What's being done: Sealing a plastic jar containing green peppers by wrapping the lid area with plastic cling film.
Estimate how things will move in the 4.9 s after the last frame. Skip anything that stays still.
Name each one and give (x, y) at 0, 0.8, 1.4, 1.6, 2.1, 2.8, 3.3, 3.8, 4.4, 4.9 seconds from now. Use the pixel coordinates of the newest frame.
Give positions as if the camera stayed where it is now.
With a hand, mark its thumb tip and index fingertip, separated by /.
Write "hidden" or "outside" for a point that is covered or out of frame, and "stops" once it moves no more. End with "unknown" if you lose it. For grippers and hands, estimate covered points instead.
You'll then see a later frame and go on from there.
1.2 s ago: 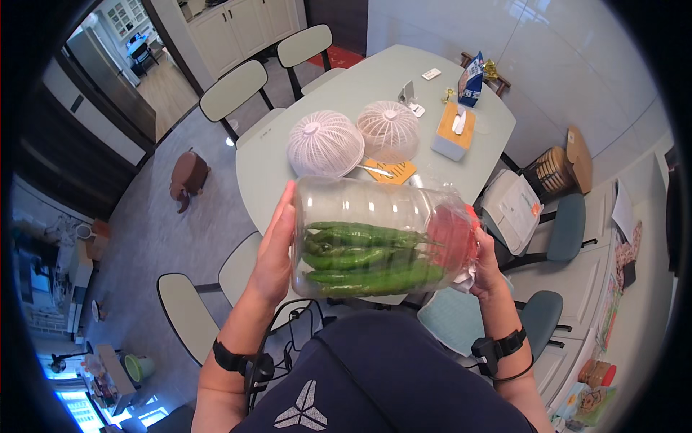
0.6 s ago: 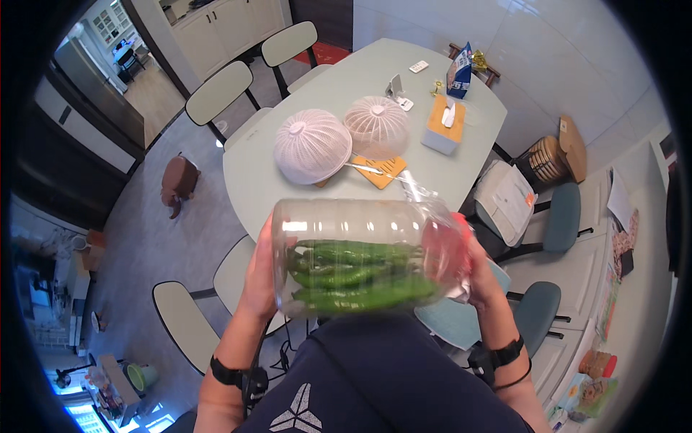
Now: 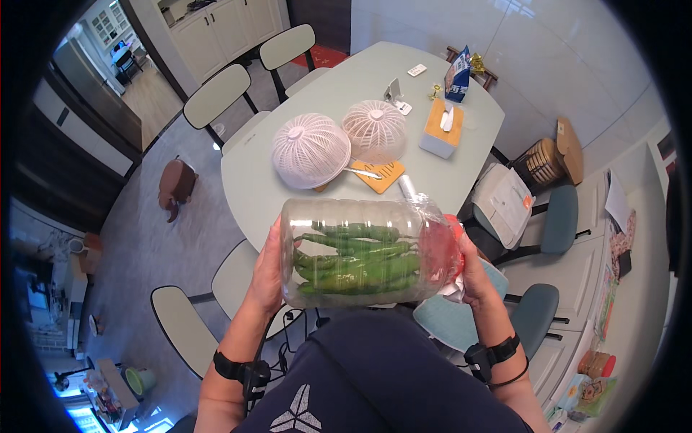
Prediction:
clear red-lidded jar of green peppers: (368, 253) (366, 253) (366, 250) (364, 245) (361, 247) (347, 253) (346, 244) (347, 237) (357, 239) (451, 279)
left hand: (270, 226)/(293, 211) (280, 224)/(305, 226) (276, 224)/(300, 225) (262, 216)/(288, 209) (196, 261)/(239, 185) (190, 263)/(225, 191) (208, 252)/(238, 195) (179, 255)/(220, 170) (214, 220)/(248, 171) (346, 190)/(387, 176)
right hand: (463, 229)/(434, 225) (451, 237)/(426, 239) (452, 230)/(425, 236) (456, 230)/(428, 233) (489, 255)/(452, 217) (465, 245)/(436, 219) (466, 238)/(424, 218) (475, 234)/(441, 205) (443, 257)/(433, 222) (489, 329)/(517, 288)

